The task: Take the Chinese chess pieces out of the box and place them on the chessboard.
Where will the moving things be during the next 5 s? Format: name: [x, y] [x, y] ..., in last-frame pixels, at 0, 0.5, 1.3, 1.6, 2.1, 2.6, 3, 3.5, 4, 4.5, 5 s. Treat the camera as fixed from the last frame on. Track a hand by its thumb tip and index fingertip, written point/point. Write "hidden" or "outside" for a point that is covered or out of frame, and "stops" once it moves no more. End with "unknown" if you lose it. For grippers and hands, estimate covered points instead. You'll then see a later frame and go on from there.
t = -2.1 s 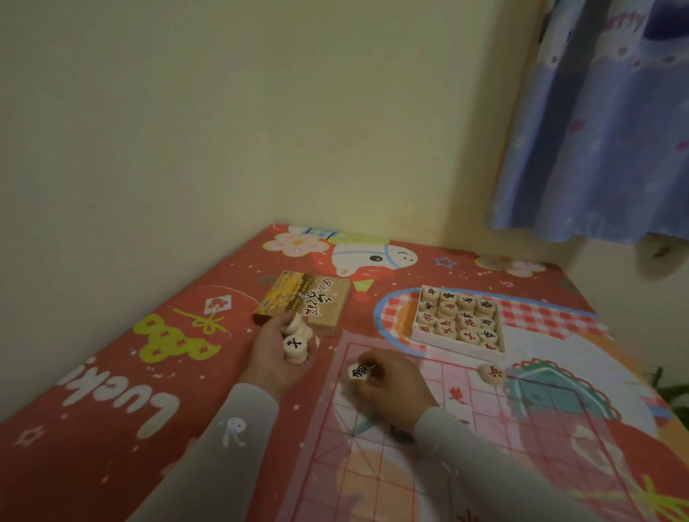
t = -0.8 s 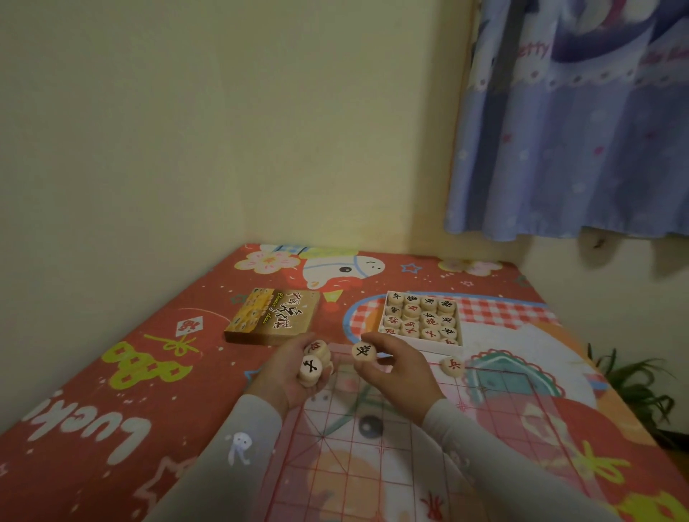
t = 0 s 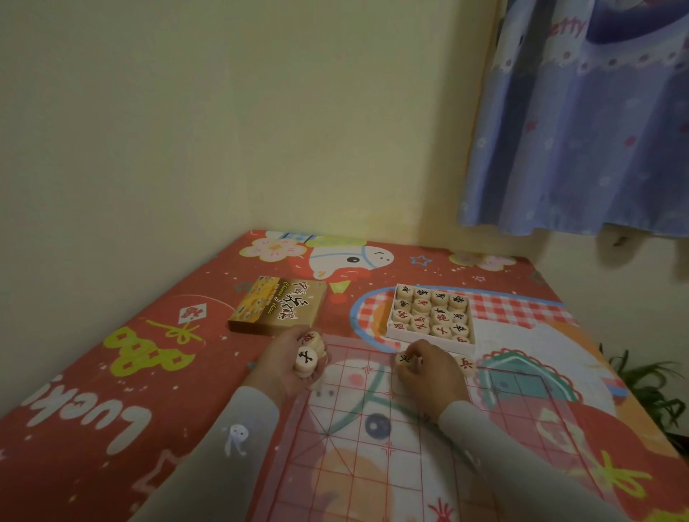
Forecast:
round wooden chess piece, black soldier (卒): [407, 361] [395, 352] stops
round wooden chess piece, black advisor (士): [306, 360] [318, 359] [347, 353] [320, 398] [305, 402] stops
round wooden chess piece, black cannon (炮): hidden hidden [273, 373] [263, 379] [271, 382] [310, 377] [359, 353] [376, 365] hidden hidden hidden
round wooden chess piece, red cannon (炮): hidden hidden hidden hidden hidden hidden hidden [314, 345] [337, 351] [386, 359] [398, 355]
round wooden chess piece, black horse (马): hidden hidden hidden hidden hidden hidden hidden hidden [331, 367] [355, 367] [355, 364]
left hand: [316, 328]/[323, 337] [328, 329]/[335, 339] [286, 339]/[290, 347] [274, 346]/[277, 352] [281, 348]/[286, 358] [322, 345]/[328, 356] [335, 340]/[342, 348] [321, 333]/[325, 335] [342, 340]/[343, 343] [367, 352]/[375, 353] [365, 357]/[376, 354]
right hand: [402, 359]/[405, 355] [382, 345]/[386, 343] [339, 360]/[345, 350] [316, 402]/[319, 395] [306, 391]/[310, 387] [300, 390]/[309, 379] [355, 358]/[361, 354] [374, 365]/[375, 362] [361, 358]/[365, 345] [376, 365]/[380, 352] [412, 362]/[415, 348]

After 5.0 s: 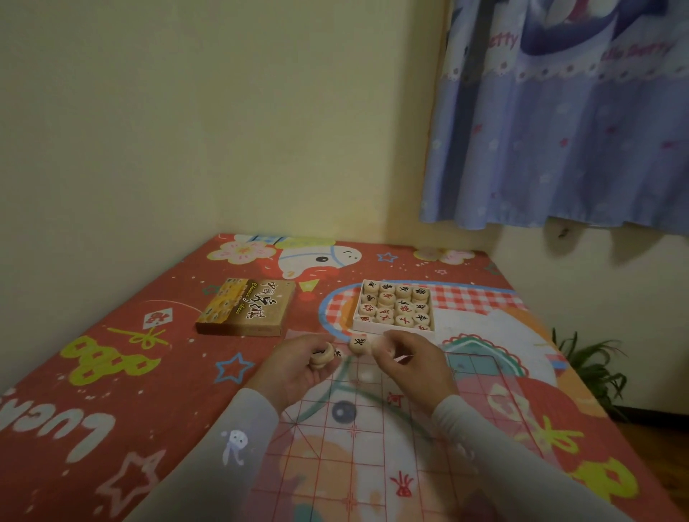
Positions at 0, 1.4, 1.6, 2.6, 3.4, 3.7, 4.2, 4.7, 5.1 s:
round wooden chess piece, red cannon (炮): [361, 343] hidden hidden [454, 368] stops
round wooden chess piece, black horse (马): [321, 354] hidden [400, 360] [384, 361] [493, 376] [489, 377] [408, 356] [314, 340] [286, 353]
round wooden chess piece, red soldier (兵): hidden hidden [363, 362] [318, 338] [437, 380] stops
left hand: [330, 347]/[340, 343] [398, 362]/[400, 363] [370, 358]/[379, 351] [329, 347]/[331, 330] [449, 389]/[446, 371] [447, 387]/[438, 381] [341, 332]/[338, 335] [238, 354]/[232, 348] [234, 358]/[229, 351]
right hand: [374, 348]/[377, 336] [383, 374]/[382, 350] [392, 367]/[394, 340] [377, 367]/[379, 344] [482, 379]/[489, 359] [479, 379]/[485, 360] [402, 362]/[404, 340] [307, 343]/[306, 335] [282, 349]/[284, 348]

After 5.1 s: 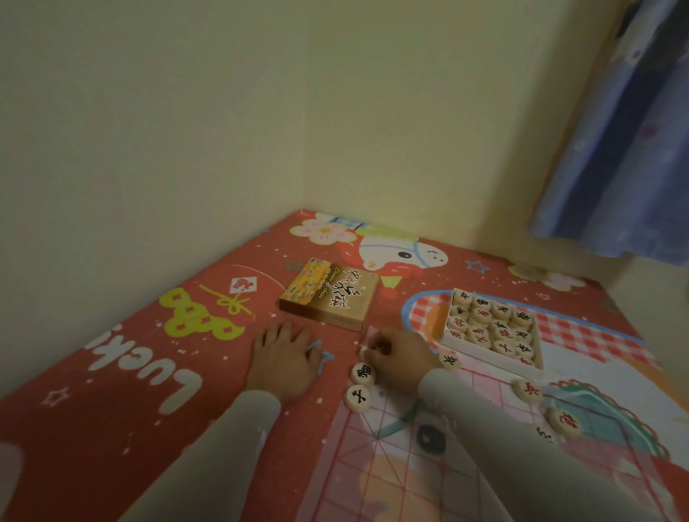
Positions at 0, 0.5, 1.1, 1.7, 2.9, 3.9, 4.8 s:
round wooden chess piece, red cannon (炮): hidden hidden hidden hidden [504, 302] [509, 331] [520, 346]
left hand: [317, 346]/[307, 335] [320, 346]/[309, 334] [485, 326]/[482, 321] [496, 303]/[491, 295] [466, 294]/[472, 283] [504, 328]/[518, 334] [454, 332]/[464, 345]
right hand: [366, 349]/[367, 348] [405, 340]/[397, 340] [507, 318]/[511, 319] [524, 307]/[520, 297] [499, 308]/[504, 289] [503, 345]/[500, 318] [513, 354]/[518, 326]

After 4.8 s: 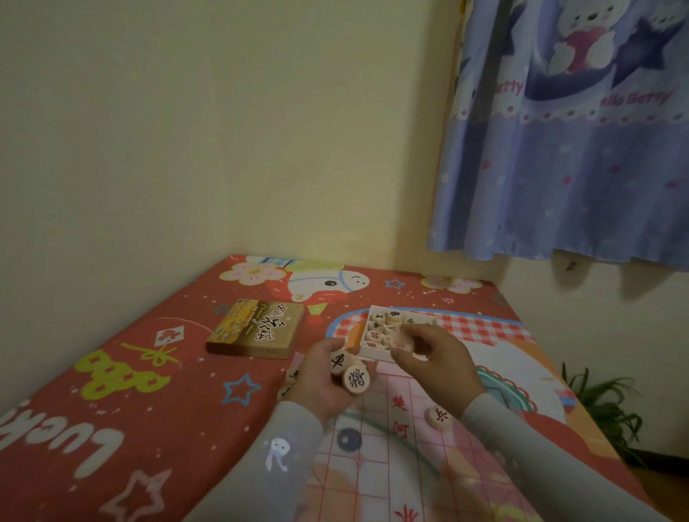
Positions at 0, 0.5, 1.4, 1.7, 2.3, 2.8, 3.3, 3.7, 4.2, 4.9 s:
round wooden chess piece, red cannon (炮): [403, 341] [441, 388] outside outside stops
round wooden chess piece, black general (将): [356, 378] [365, 388] [398, 446] [411, 467] [430, 488] [460, 448] [403, 450] [297, 451] [267, 444] hidden
round wooden chess piece, black chariot (车): [339, 362] [351, 372] [384, 425] [397, 442] [413, 459] [365, 429] [317, 407] [199, 423] [196, 434] [296, 432]
left hand: [353, 340]/[364, 349] [362, 354]/[366, 359] [399, 402]/[399, 407] [413, 419]/[415, 428] [427, 434]/[433, 453] [377, 406]/[386, 421] [332, 384]/[338, 395] [216, 395]/[214, 409] [214, 404]/[219, 415] [304, 390]/[313, 407]
right hand: [395, 348]/[398, 325] [434, 392]/[435, 376] outside outside outside/[436, 503] [458, 467]/[462, 459] [400, 462]/[401, 453] [289, 464]/[296, 459] [257, 451]/[272, 446] [286, 444]/[286, 419]

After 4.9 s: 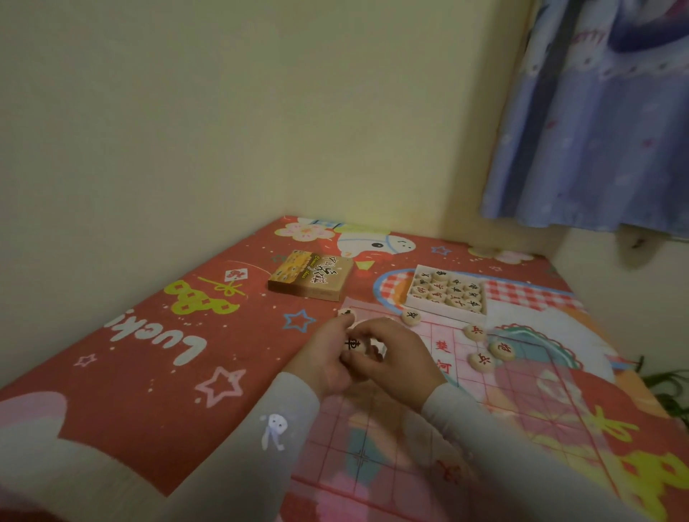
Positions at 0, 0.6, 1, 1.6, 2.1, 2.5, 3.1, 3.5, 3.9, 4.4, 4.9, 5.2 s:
round wooden chess piece, black chariot (车): [354, 344] [413, 329] [393, 328] [357, 295] [352, 303] stops
round wooden chess piece, red advisor (士): hidden [328, 319] [308, 318] [303, 310] [303, 305] [345, 302] [407, 309] [474, 339] [604, 404] [593, 407] hidden hidden
round wooden chess piece, red chariot (车): hidden [333, 326] [312, 323] [307, 313] [307, 309] [346, 317] [372, 316] [390, 316] [451, 343] [472, 360] [501, 373] [519, 360]
round wooden chess piece, black soldier (卒): hidden [336, 334] [316, 331] [311, 322] [311, 319] [345, 329] hidden hidden hidden hidden hidden [496, 374]
left hand: [360, 316]/[368, 329] [330, 306]/[337, 311] [302, 301]/[311, 307] [297, 293]/[305, 297] [295, 287]/[307, 291] [343, 265]/[365, 288] [363, 322]/[368, 296] [404, 320]/[398, 313] [462, 359]/[469, 342] [485, 376]/[488, 355] [511, 394]/[524, 357] [515, 389]/[530, 347]
right hand: [347, 352]/[347, 333] [407, 333]/[412, 329] [384, 330]/[390, 320] [354, 293]/[360, 294] [355, 285]/[357, 292] [342, 302]/[343, 299] [403, 315]/[403, 293] [469, 343]/[469, 326] [593, 405]/[597, 388] [572, 397]/[582, 399] [538, 375]/[543, 372] [509, 369]/[524, 359]

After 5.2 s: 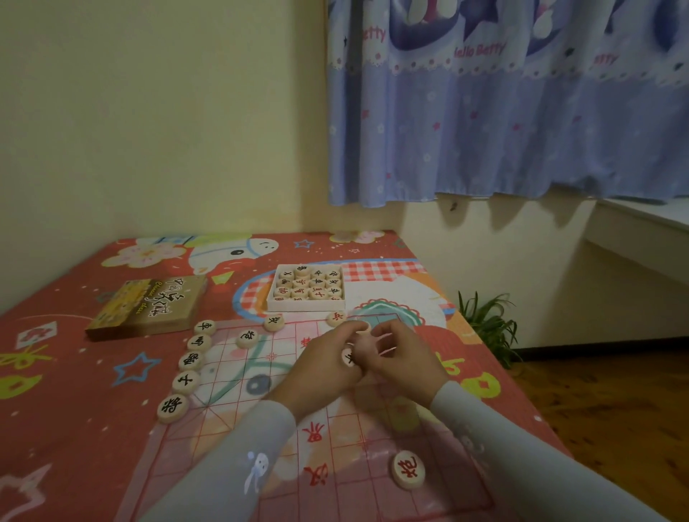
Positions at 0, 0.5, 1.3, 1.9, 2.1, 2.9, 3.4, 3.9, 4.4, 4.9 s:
round wooden chess piece, red chariot (车): [364, 338] [396, 333] [397, 309] hidden hidden hidden hidden hidden [391, 307] [391, 307]
round wooden chess piece, black soldier (卒): [350, 356] [324, 344] [309, 336] [254, 329] [249, 340] [274, 355] stops
left hand: [363, 367]/[369, 323] [339, 351]/[333, 320] [321, 336]/[317, 319] [273, 323]/[265, 318] [264, 336]/[260, 328] [284, 283]/[284, 283] [310, 268]/[304, 266] [302, 276]/[298, 273] [298, 272]/[293, 267] [286, 283]/[293, 280]
right hand: [356, 349]/[369, 334] [388, 335]/[396, 321] [392, 307]/[395, 307] [377, 303]/[379, 296] [361, 305]/[362, 296] [308, 283]/[317, 282] [318, 272]/[321, 269] [308, 279]/[318, 269] [311, 270]/[312, 258] [325, 283]/[322, 282]

